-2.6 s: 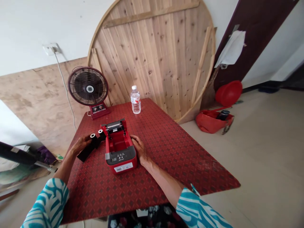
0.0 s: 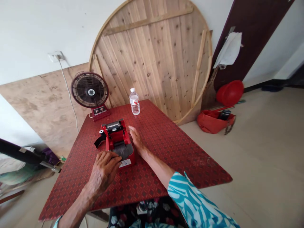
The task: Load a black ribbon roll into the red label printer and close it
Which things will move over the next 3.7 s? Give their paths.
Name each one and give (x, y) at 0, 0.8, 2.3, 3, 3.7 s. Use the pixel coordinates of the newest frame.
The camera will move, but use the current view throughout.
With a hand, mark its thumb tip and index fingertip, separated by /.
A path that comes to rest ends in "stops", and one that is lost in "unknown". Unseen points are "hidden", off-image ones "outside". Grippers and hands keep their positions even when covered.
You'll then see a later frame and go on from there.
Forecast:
left hand: (119, 162)/(122, 159) (109, 157)/(110, 148) (108, 153)/(108, 142) (112, 145)/(112, 140) (121, 144)/(125, 140)
right hand: (129, 129)/(126, 126) (128, 138)/(127, 132) (131, 139)/(128, 136) stops

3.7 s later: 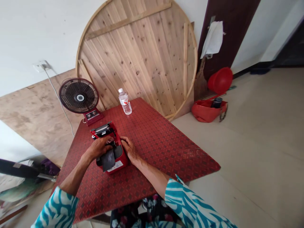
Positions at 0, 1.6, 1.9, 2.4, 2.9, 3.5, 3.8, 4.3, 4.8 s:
black ribbon roll: (111, 145) hidden hidden (86, 147) stops
black ribbon roll: (94, 137) (94, 137) (84, 140) (107, 143) (110, 145) (111, 148) (110, 149) (108, 149) hidden
right hand: (122, 141)/(119, 138) (123, 141)/(120, 139) (123, 141)/(120, 138) (123, 141)/(120, 138) (122, 140)/(119, 138) (123, 141)/(119, 138) (123, 141)/(119, 138) (116, 126)/(114, 125) (119, 140)/(118, 137)

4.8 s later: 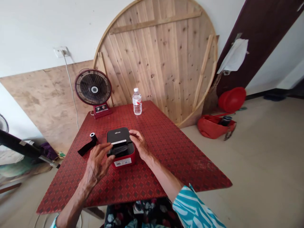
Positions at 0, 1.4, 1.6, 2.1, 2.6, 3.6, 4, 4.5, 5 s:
black ribbon roll: (94, 138) (94, 138) (94, 138) (94, 138) (94, 138) (94, 140) (94, 140) (102, 138) (119, 145)
black ribbon roll: hidden (121, 145) (121, 145) (121, 145) (121, 144) (104, 138) stops
left hand: (113, 156)/(114, 147) (110, 151)/(110, 139) (111, 151)/(110, 139) (116, 142)/(120, 139) (121, 146)/(126, 143) (104, 136)/(103, 132) (95, 141)/(95, 136) (102, 141)/(103, 135) (121, 145)/(124, 144)

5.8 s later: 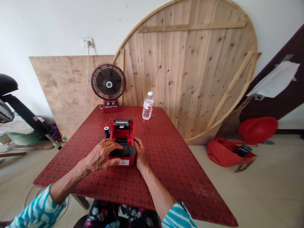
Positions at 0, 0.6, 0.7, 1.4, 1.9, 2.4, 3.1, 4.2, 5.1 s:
black ribbon roll: (122, 143) (122, 145) (121, 144) hidden hidden hidden hidden hidden (123, 136)
left hand: (122, 160)/(123, 149) (118, 160)/(120, 161) (118, 160)/(121, 161) (115, 163)/(119, 164) (113, 155)/(114, 142) (109, 150)/(113, 144) (111, 141)/(112, 133) (110, 143)/(112, 135) (123, 141)/(127, 137)
right hand: (135, 141)/(133, 138) (135, 142)/(133, 138) (135, 139)/(134, 136) (133, 136)/(133, 137) (134, 139)/(133, 134) (133, 139)/(132, 131) (132, 139)/(132, 130) (136, 141)/(132, 136) (136, 140)/(132, 135)

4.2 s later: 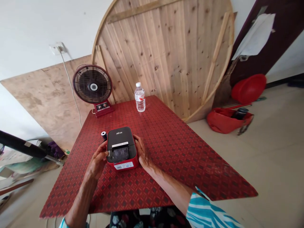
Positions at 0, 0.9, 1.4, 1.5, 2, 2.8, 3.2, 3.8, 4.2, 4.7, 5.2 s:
black ribbon roll: hidden (122, 140) (122, 139) (124, 139) (90, 140) (93, 139) stops
black ribbon roll: (104, 136) (104, 136) (104, 136) (104, 136) (104, 136) (104, 136) (105, 136) (101, 138) (122, 141) (123, 146) (123, 148)
left hand: (109, 152)/(110, 141) (123, 144)/(125, 139) (123, 143)/(126, 139) (121, 144)/(125, 138) (92, 143)/(91, 135) (94, 139)/(93, 134) (103, 138)/(104, 133) (100, 139)/(99, 134) (122, 143)/(124, 139) (119, 146)/(120, 142) (119, 157)/(121, 156)

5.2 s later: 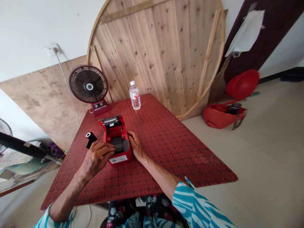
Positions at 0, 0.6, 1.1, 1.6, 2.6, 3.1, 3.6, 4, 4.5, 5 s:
black ribbon roll: (116, 142) (110, 144) hidden hidden hidden (115, 137) (116, 140) (116, 139) (94, 141) (88, 125)
left hand: (113, 151)/(116, 150) (114, 159)/(117, 156) (106, 154)/(109, 146) (103, 152)/(108, 145) (106, 149)/(108, 138) (105, 149)/(108, 138) (117, 141)/(122, 137) (117, 141)/(120, 139) (90, 139)/(95, 136) (88, 126)/(85, 124)
right hand: (130, 136)/(126, 132) (125, 117)/(122, 117) (125, 134)/(126, 131) (127, 134)/(126, 130) (131, 136)/(129, 133) stops

